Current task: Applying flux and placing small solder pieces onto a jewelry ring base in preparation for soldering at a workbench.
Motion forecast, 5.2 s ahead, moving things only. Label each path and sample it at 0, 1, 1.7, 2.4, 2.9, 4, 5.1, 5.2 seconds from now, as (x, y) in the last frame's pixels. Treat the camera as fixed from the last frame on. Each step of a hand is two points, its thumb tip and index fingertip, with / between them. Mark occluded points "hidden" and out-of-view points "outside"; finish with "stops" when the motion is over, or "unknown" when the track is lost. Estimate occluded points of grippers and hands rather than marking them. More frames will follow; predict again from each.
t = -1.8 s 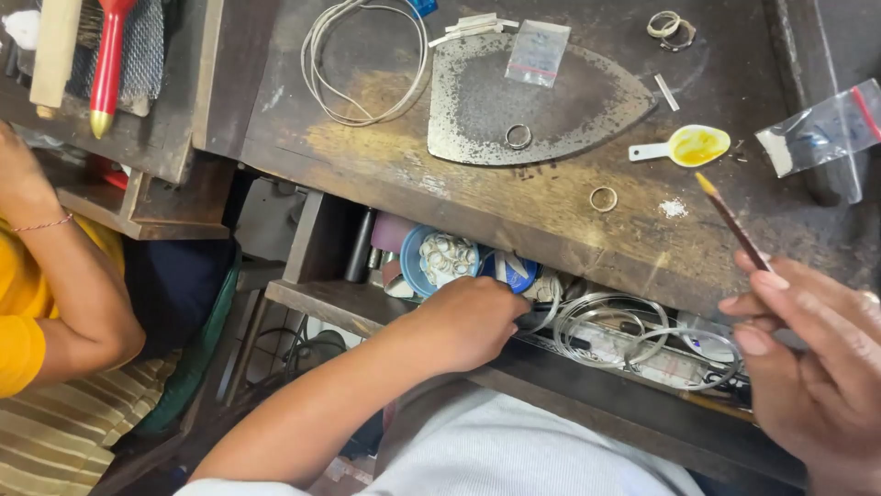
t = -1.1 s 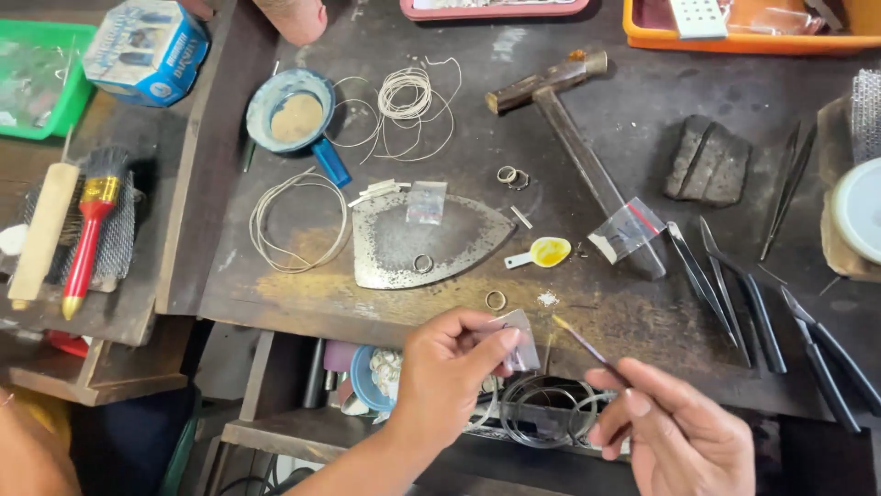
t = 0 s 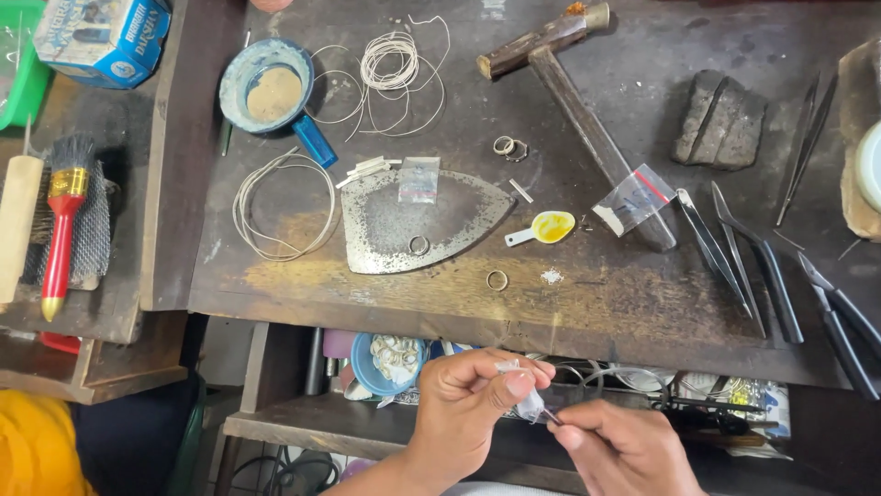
thin brown brush with white end: (555, 419) (591, 423) (711, 341) (720, 218) (677, 232) (622, 209) (659, 245) (661, 245)
small clear plastic bag: (523, 390) (523, 385) (397, 315) (339, 243) (320, 305) (312, 305) stops
pale silver ring base: (496, 280) (496, 280) (496, 280) (496, 280) (496, 280) (536, 277) stops
left hand: (527, 378)/(525, 393) (515, 357)/(516, 385) (382, 298)/(398, 326) (323, 227)/(322, 223) (323, 287)/(297, 247) (528, 286)/(526, 285) (529, 281)/(531, 274) (531, 282)/(532, 269)
right hand: (562, 429)/(555, 423) (570, 416)/(570, 387) (689, 313)/(668, 364) (713, 223)/(703, 209) (677, 235)/(670, 222) (606, 216)/(601, 203) (651, 248)/(644, 238) (651, 248)/(644, 238)

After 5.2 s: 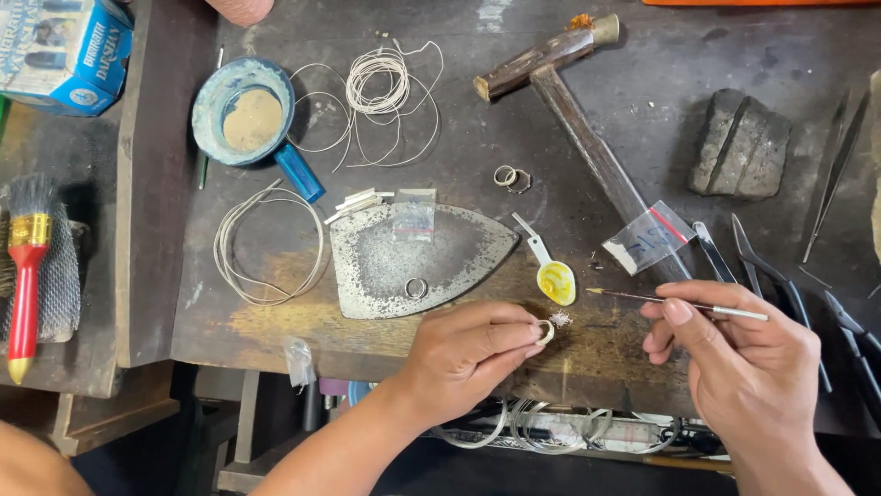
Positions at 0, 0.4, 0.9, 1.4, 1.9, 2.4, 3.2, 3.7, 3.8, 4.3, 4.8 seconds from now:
thin brown brush with white end: (680, 303) (641, 290) (627, 282) (635, 283) (635, 315) (624, 316) (637, 310) (625, 283) (622, 283) (644, 301) (624, 310)
pale silver ring base: (544, 331) (539, 315) (540, 315) (539, 315) (545, 317) (546, 317) (543, 317) (535, 314) stops
left hand: (539, 347)/(541, 338) (534, 322)/(534, 314) (532, 318)/(534, 307) (531, 318)/(533, 305) (534, 322)/(541, 312) (536, 322)/(543, 312) (535, 319)/(542, 311) (527, 317)/(529, 306) (527, 317)/(529, 306) (530, 315)/(533, 304) (531, 315)/(538, 307)
right hand: (670, 307)/(661, 292) (635, 290)/(630, 282) (621, 275)/(615, 276) (631, 281)/(626, 279) (641, 315)/(633, 311) (631, 315)/(621, 308) (641, 309)/(632, 308) (625, 276)/(615, 274) (621, 279)/(615, 274) (649, 298)/(640, 298) (631, 306)/(622, 300)

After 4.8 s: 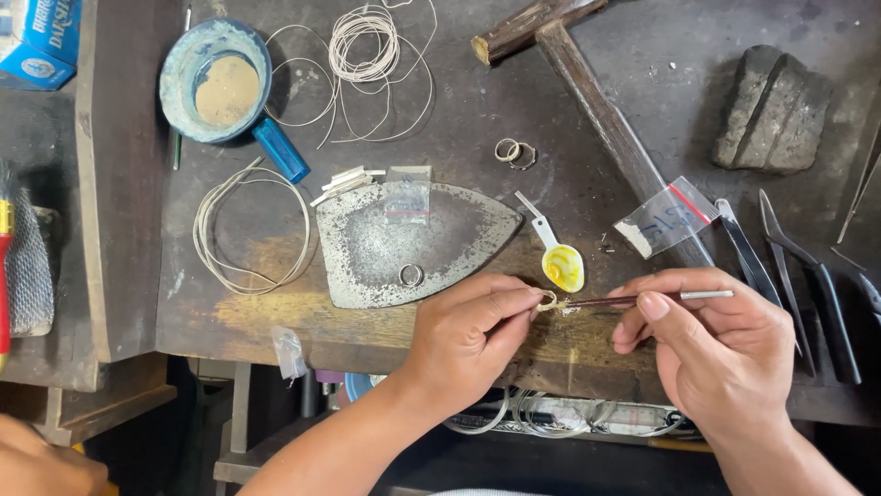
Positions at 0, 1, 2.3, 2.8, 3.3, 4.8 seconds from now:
thin brown brush with white end: (637, 299) (674, 294) (662, 309) (644, 312) stops
left hand: (535, 305)/(543, 297) (535, 303)/(538, 292) (551, 323)/(546, 316) stops
right hand: (646, 295)/(636, 288) (683, 294)/(672, 287) (677, 308)/(665, 301) (656, 316)/(644, 305) (659, 316)/(645, 301) (657, 325)/(649, 300)

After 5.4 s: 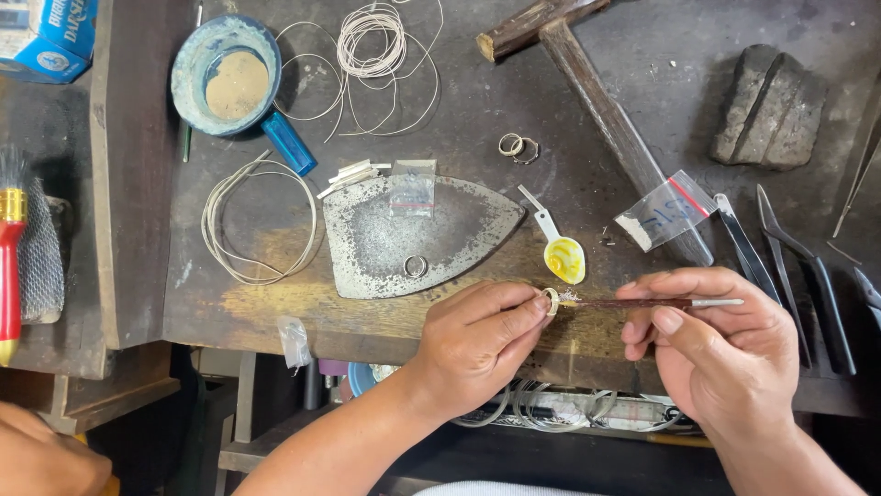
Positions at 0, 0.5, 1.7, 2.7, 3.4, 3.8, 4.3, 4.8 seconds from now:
thin brown brush with white end: (652, 302) (652, 304) (663, 299) (647, 267) (656, 291) (660, 292) (646, 299) (647, 300)
right hand: (658, 316)/(651, 289) (666, 307)/(656, 296) (674, 302)/(664, 294) (655, 259)/(643, 257) (660, 278)/(652, 283) (670, 279)/(661, 284) (663, 299)/(647, 288) (661, 304)/(648, 290)

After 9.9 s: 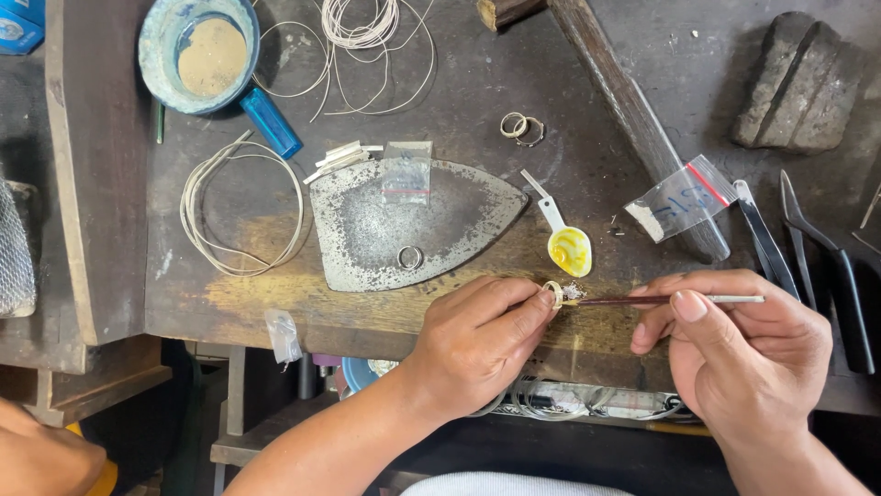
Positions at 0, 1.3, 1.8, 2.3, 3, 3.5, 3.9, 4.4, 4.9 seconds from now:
thin brown brush with white end: (663, 299) (663, 297) (662, 300) (675, 299) (666, 280) (681, 286) (679, 283) (671, 298) (670, 298)
right hand: (680, 301)/(669, 292) (685, 298)/(668, 292) (684, 300)/(668, 293) (700, 295)/(682, 292) (675, 272)/(669, 271) (695, 272)/(684, 270) (703, 280)/(683, 278) (689, 300)/(670, 291) (685, 300)/(668, 286)

